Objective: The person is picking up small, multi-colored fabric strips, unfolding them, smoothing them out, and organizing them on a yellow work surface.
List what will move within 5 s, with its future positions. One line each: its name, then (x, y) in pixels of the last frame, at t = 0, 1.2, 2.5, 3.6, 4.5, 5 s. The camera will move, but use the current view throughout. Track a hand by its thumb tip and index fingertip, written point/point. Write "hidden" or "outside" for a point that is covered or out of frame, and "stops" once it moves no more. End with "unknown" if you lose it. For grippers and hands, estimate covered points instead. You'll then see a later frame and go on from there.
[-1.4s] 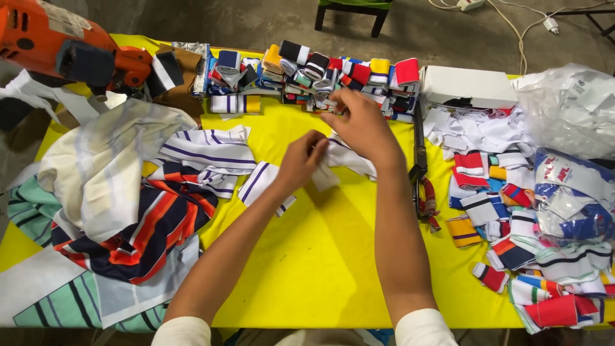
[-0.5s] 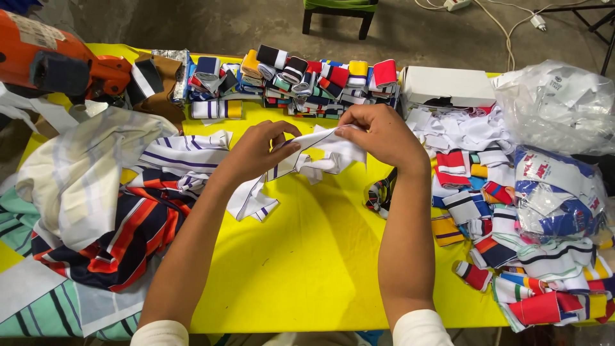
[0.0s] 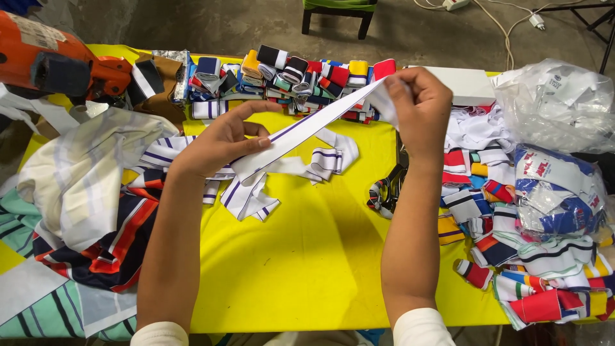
white fabric strip with purple stripe: (307, 127) (271, 133) (305, 144) (296, 144) (299, 142) (349, 161)
left hand: (271, 145)/(279, 107) (264, 140)/(266, 89) (301, 144)/(298, 133) (284, 135)/(288, 123) (304, 149)/(304, 129) (297, 230)/(337, 205)
right hand: (388, 76)/(384, 80) (345, 129)/(344, 106) (314, 129)/(307, 109) (310, 135)/(303, 123) (315, 126)/(304, 123) (428, 65)/(422, 69)

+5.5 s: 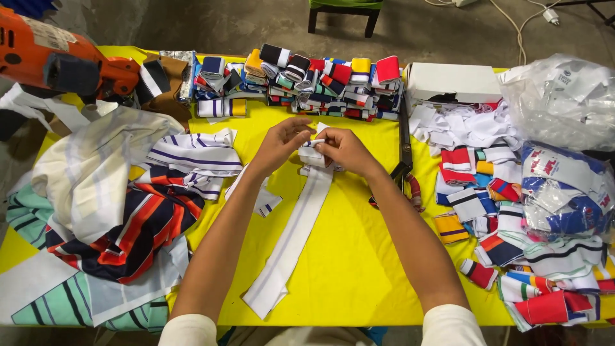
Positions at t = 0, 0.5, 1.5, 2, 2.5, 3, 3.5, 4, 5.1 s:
left hand: (313, 134)/(312, 121) (308, 135)/(310, 133) (312, 137)/(314, 133) (311, 137)/(313, 133) (313, 140)/(315, 136) (310, 135)/(315, 138) (313, 135)/(315, 140) (313, 137)/(314, 135) (300, 141)/(316, 137)
right hand: (317, 148)/(312, 145) (315, 143)/(311, 141) (322, 137)/(318, 138) (321, 141)/(317, 139) (324, 140)/(318, 136) (321, 138)/(320, 137) (320, 138)/(318, 137) (321, 139)/(319, 138) (330, 130)/(323, 132)

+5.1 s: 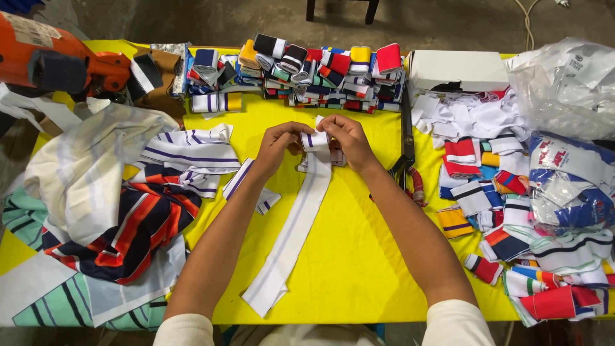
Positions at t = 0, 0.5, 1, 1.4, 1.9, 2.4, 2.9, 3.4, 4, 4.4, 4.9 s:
left hand: (295, 135)/(312, 131) (311, 136)/(310, 129) (309, 135)/(310, 128) (307, 133)/(311, 127) (309, 135)/(310, 127) (312, 138)/(312, 127) (305, 138)/(311, 130) (296, 130)/(311, 124) (311, 134)/(312, 127) (308, 131)/(310, 125) (316, 140)/(313, 122)
right hand: (326, 124)/(319, 126) (316, 132)/(317, 122) (316, 131)/(314, 129) (314, 134)/(311, 133) (317, 134)/(313, 134) (319, 134)/(315, 129) (319, 133)/(314, 127) (317, 134)/(316, 131) (317, 132)/(315, 130) (316, 132)/(314, 133) (320, 127)/(319, 126)

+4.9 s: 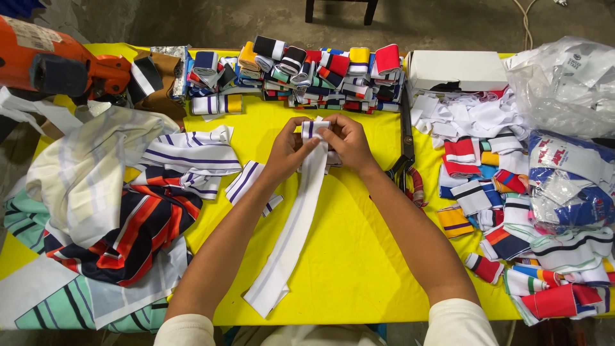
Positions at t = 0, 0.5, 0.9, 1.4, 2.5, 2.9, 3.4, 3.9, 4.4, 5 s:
white fabric strip with purple stripe: (303, 207) (304, 193) (302, 195) (302, 193) (301, 194) (272, 165) (307, 140) (300, 167) (286, 170) (300, 171)
left hand: (316, 139)/(312, 122) (319, 140)/(315, 120) (308, 136)/(309, 127) (304, 132)/(305, 121) (302, 119)/(302, 113) (229, 110)/(228, 110) (217, 112)/(210, 112) (217, 112)/(211, 113) (261, 109)/(261, 103) (309, 131)/(310, 123)
right hand: (319, 127)/(318, 126) (340, 111)/(340, 112) (317, 129)/(315, 124) (318, 132)/(315, 127) (296, 148)/(294, 146) (284, 200)/(283, 223) (394, 166)/(387, 185) (398, 227)/(393, 234) (333, 160)/(329, 150) (316, 135)/(314, 131)

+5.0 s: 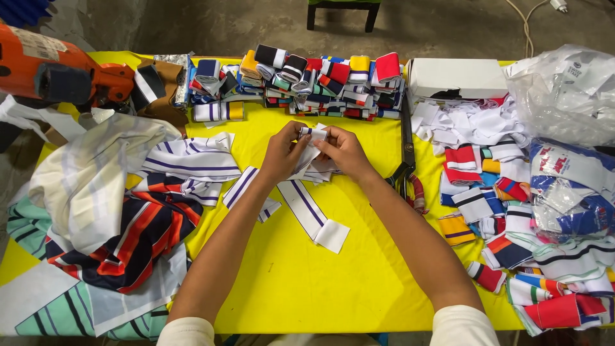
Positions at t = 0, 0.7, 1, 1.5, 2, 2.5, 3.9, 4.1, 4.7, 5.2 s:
right hand: (315, 142)/(313, 138) (315, 142)/(313, 137) (315, 144)/(311, 141) (314, 143)/(312, 145) (311, 144)/(309, 151) (313, 145)/(310, 155) (315, 145)/(311, 140) (315, 142)/(312, 136) (314, 143)/(310, 139) (319, 141)/(316, 133)

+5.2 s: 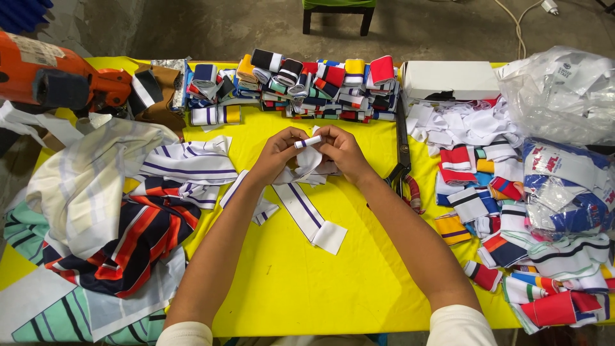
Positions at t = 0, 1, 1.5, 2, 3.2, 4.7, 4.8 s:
white fabric strip with purple stripe: (301, 175) (297, 176) (299, 176) (301, 177) (314, 159) (310, 186) (310, 186)
left hand: (304, 146)/(308, 137) (304, 138)/(306, 131) (299, 137)/(301, 131) (302, 139)/(304, 133) (281, 199)/(302, 130) (302, 140)/(303, 132) (301, 139)/(302, 131)
right hand: (315, 143)/(312, 135) (311, 143)/(307, 140) (309, 139)/(304, 146) (306, 140)/(303, 146) (360, 115)/(360, 115) (312, 137)/(308, 137) (311, 139)/(307, 137)

